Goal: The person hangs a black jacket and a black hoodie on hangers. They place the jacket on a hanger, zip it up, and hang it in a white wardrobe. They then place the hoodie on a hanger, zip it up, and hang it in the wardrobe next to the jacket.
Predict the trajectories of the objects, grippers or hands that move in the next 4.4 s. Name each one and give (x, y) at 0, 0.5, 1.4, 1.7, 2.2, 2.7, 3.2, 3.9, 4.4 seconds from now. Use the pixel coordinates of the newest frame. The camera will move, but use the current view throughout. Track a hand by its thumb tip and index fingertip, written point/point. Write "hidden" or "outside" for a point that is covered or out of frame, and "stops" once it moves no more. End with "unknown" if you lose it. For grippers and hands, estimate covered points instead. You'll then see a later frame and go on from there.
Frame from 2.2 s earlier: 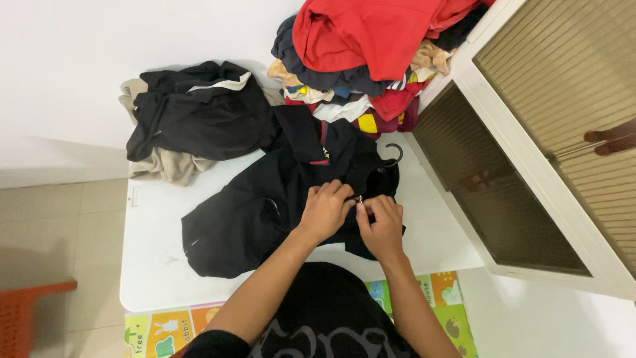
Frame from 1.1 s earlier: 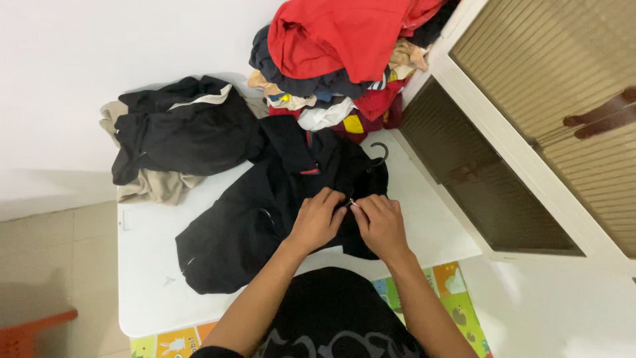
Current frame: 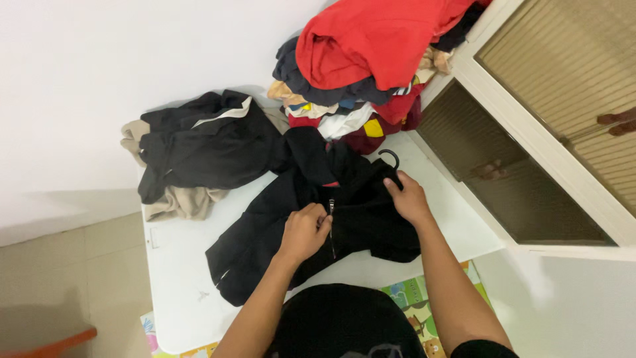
black zip-up jacket: (310, 204) (316, 215) (321, 213) (333, 224) (332, 213) (341, 230) (351, 231) (327, 222) (339, 195)
black plastic hanger: (392, 172) (416, 156) (445, 141) (413, 148) (355, 127) (343, 149) (343, 152) (312, 136) (393, 80)
left hand: (330, 216)/(323, 222) (305, 186)/(289, 162) (237, 179)/(222, 136) (324, 188)/(318, 162) (300, 159)/(283, 163) (345, 167)/(330, 134) (350, 166)/(340, 144) (315, 143)/(307, 124) (271, 157)/(247, 118)
right hand: (386, 181)/(393, 178) (410, 165)/(410, 152) (440, 144)/(437, 135) (417, 154)/(421, 133) (448, 168)/(449, 161) (452, 170)/(448, 172) (467, 171)/(462, 162) (437, 173)/(443, 136) (459, 119)/(460, 113)

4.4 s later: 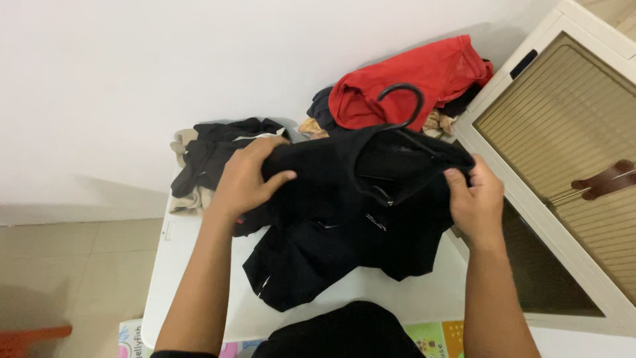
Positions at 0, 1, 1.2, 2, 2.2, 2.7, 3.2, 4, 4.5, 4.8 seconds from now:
black zip-up jacket: (343, 214) (347, 173) (360, 169) (368, 173) (350, 183) (345, 198) (356, 194) (355, 199) (354, 209) (351, 213)
black plastic hanger: (399, 129) (465, 109) (467, 100) (501, 112) (465, 129) (447, 139) (460, 140) (443, 140) (446, 153) (444, 158)
left hand: (294, 171)/(282, 138) (176, 175)/(162, 174) (262, 236)/(248, 223) (174, 239)/(184, 241) (176, 238)/(193, 233) (178, 259)/(174, 266) (223, 256)/(205, 253) (278, 272)/(266, 253) (257, 240)/(248, 224) (252, 239)/(242, 228)
right hand: (447, 169)/(449, 164) (483, 183)/(480, 174) (478, 176)/(475, 165) (483, 189)/(479, 174) (455, 195)/(451, 185) (448, 201)/(452, 220) (455, 200)/(455, 219) (445, 206)/(443, 211) (452, 214)/(449, 214) (453, 217)/(451, 218)

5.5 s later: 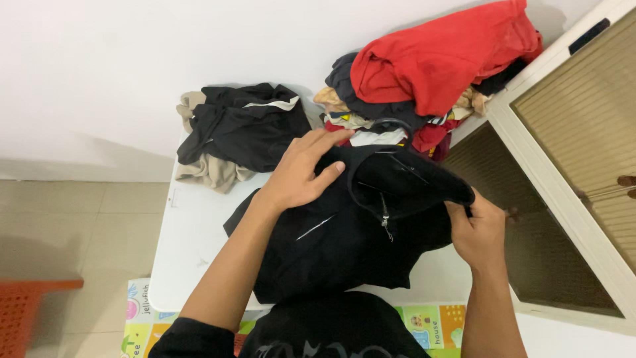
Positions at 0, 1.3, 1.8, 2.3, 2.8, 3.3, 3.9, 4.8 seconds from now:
black zip-up jacket: (348, 224) (343, 205) (354, 202) (355, 205) (356, 220) (381, 230) (482, 290) outside
black plastic hanger: (397, 149) (391, 102) (389, 96) (405, 105) (408, 151) (431, 170) (560, 262) outside
left hand: (341, 168)/(348, 139) (332, 113)/(326, 102) (345, 111)/(332, 107) (359, 117)/(349, 109) (362, 166)/(353, 139) (362, 180)/(367, 165) (476, 233)/(486, 219) outside
right hand: (446, 199)/(445, 188) (447, 207)/(449, 194) (485, 209)/(511, 188) (386, 232)/(387, 227) (451, 192)/(458, 181) (485, 211)/(495, 202) (611, 336)/(622, 329) outside

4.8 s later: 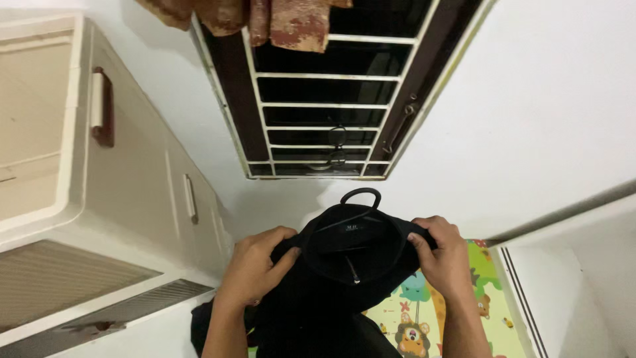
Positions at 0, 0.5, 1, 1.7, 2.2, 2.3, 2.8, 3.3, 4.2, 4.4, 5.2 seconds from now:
black zip-up jacket: (333, 278) (425, 223) (454, 214) (614, 309) outside outside outside outside outside outside outside
black plastic hanger: (356, 217) (453, 190) (503, 176) outside outside outside outside outside outside outside outside
left hand: (294, 253)/(295, 239) (378, 204)/(378, 193) (426, 183)/(428, 173) (580, 253)/(589, 246) outside outside outside outside outside outside outside
right hand: (410, 233)/(412, 224) (477, 234)/(484, 227) (515, 245)/(524, 235) outside outside outside outside outside outside outside outside

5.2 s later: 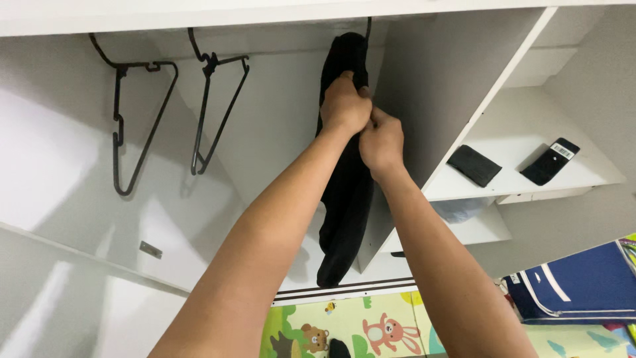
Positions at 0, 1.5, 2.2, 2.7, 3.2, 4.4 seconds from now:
black zip-up jacket: (348, 174) (301, 285) (301, 285) (301, 285) (301, 285) hidden
black plastic hanger: (366, 42) (374, 64) hidden hidden hidden hidden
black plastic hanger: (215, 101) (248, 100) (267, 156) (265, 245) (235, 346) outside
left hand: (364, 89)/(349, 75) (187, 155)/(193, 145) (218, 247)/(223, 231) outside/(148, 356) outside unknown
right hand: (367, 116)/(358, 109) (202, 187)/(207, 150) (235, 259)/(236, 233) outside outside unknown

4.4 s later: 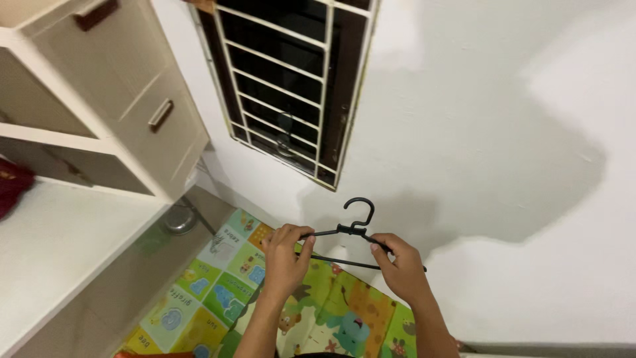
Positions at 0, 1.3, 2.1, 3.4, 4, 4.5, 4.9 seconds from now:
black plastic hanger: (350, 244) (72, 198) outside outside outside outside outside
left hand: (312, 237)/(311, 232) (35, 210)/(34, 209) outside outside outside outside outside
right hand: (374, 247)/(372, 241) (90, 186)/(94, 187) outside outside outside outside outside

